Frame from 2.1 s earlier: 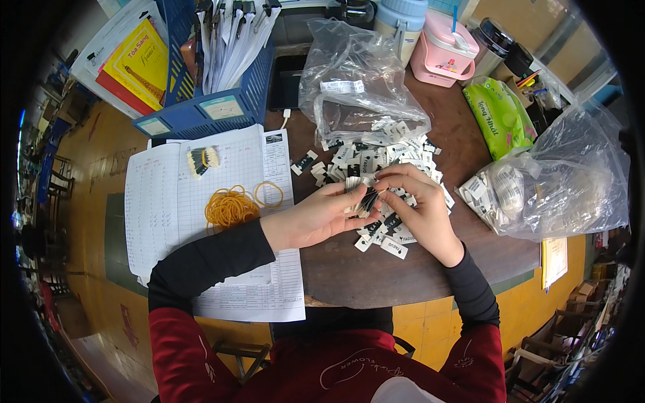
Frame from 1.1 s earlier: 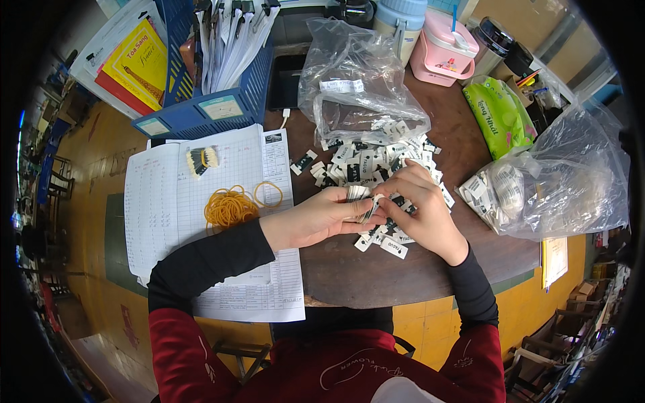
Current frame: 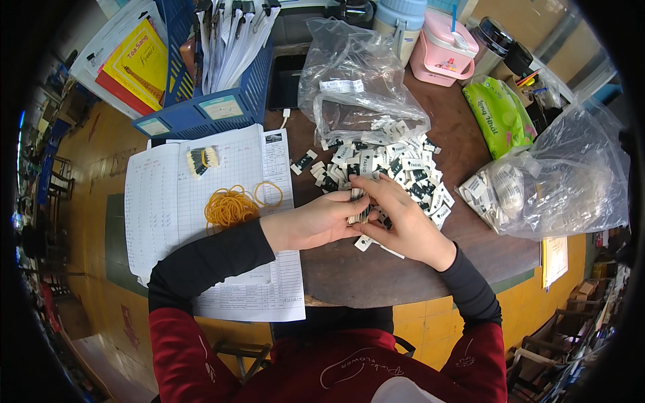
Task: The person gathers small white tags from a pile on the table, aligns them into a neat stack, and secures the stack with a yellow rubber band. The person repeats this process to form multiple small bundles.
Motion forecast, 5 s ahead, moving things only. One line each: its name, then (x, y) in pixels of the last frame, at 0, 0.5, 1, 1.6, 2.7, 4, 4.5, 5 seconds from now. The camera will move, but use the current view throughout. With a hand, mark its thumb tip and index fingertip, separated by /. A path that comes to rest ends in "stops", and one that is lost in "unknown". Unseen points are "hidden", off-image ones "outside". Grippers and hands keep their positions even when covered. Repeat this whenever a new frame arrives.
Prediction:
small white tag: hidden hidden hidden hidden hidden (393, 200) (396, 184) (374, 194)
left hand: (367, 195)/(381, 201) (368, 199)/(382, 203) (359, 178)/(372, 189) (359, 178)/(370, 192) (359, 182)/(370, 196) (350, 172)/(360, 184) (354, 170)/(370, 178) (363, 183)/(382, 186)
right hand: (362, 228)/(352, 178) (358, 227)/(353, 172) (396, 184)/(395, 155) (402, 177)/(407, 153) (403, 171)/(403, 163) (402, 199)/(390, 190) (400, 186)/(395, 176) (379, 196)/(375, 187)

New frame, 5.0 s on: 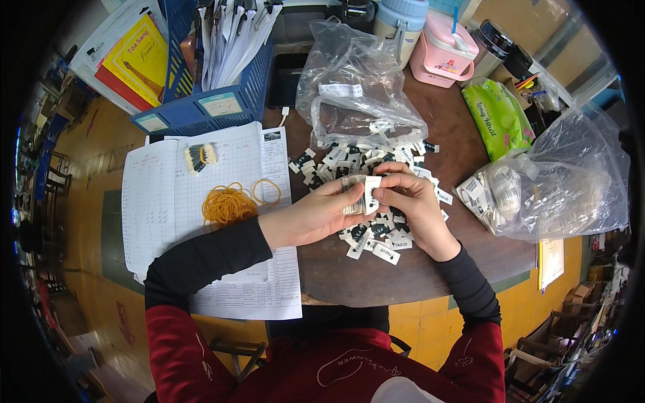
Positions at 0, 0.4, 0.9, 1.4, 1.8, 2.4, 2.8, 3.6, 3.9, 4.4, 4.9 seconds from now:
left hand: (361, 182)/(380, 185) (360, 183)/(378, 192) (363, 190)/(376, 193) (362, 190)/(376, 187) (366, 196)/(379, 195) (364, 191)/(379, 194) (362, 189)/(376, 191) (368, 201)/(380, 196) (370, 205)/(380, 200) stops
right hand: (377, 195)/(373, 186) (363, 216)/(368, 160) (359, 220)/(360, 165) (370, 208)/(372, 164) (376, 199)/(373, 173) (364, 219)/(359, 170) (366, 215)/(364, 167) (378, 200)/(376, 188) stops

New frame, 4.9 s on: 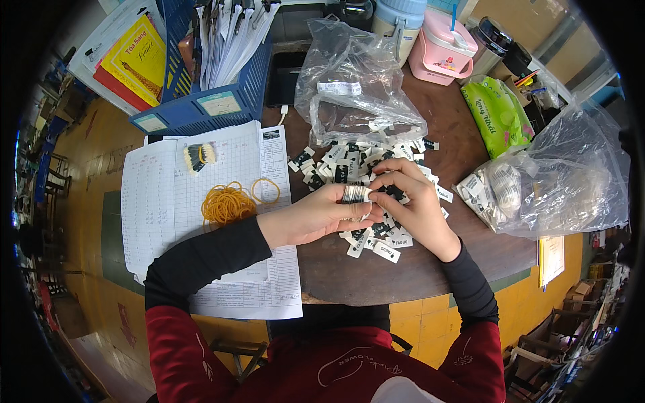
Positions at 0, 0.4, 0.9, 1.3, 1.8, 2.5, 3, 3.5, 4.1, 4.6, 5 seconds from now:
small white and black tag: hidden hidden hidden hidden hidden hidden hidden hidden (390, 187) (377, 192) (369, 199)
left hand: (368, 204)/(378, 200) (368, 201)/(381, 197) (366, 197)/(377, 197) (368, 203)/(381, 201) (367, 196)/(379, 195) (367, 201)/(378, 198) (363, 191)/(379, 200) (346, 166)/(355, 178) (353, 168)/(352, 183) (358, 178)/(363, 190) (363, 194)/(377, 189)
right hand: (377, 198)/(378, 186) (381, 200)/(382, 191) (383, 218)/(382, 210) (381, 206)/(379, 198) (354, 227)/(349, 176) (351, 228)/(353, 176) (355, 227)/(354, 178) (405, 163)/(405, 155) (395, 190)/(402, 183) (383, 189)/(387, 190) (374, 197)/(373, 193)

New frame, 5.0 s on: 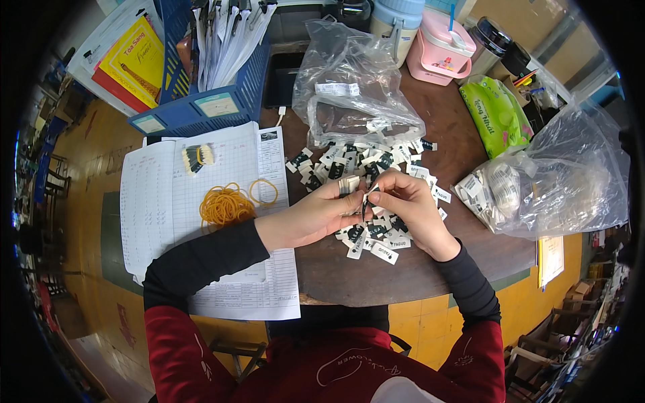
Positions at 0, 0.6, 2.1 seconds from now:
left hand: (361, 195)/(375, 190) (360, 193)/(356, 192) (344, 165)/(363, 176)
right hand: (372, 198)/(370, 194) (367, 198)/(371, 171) (377, 201)/(375, 193)

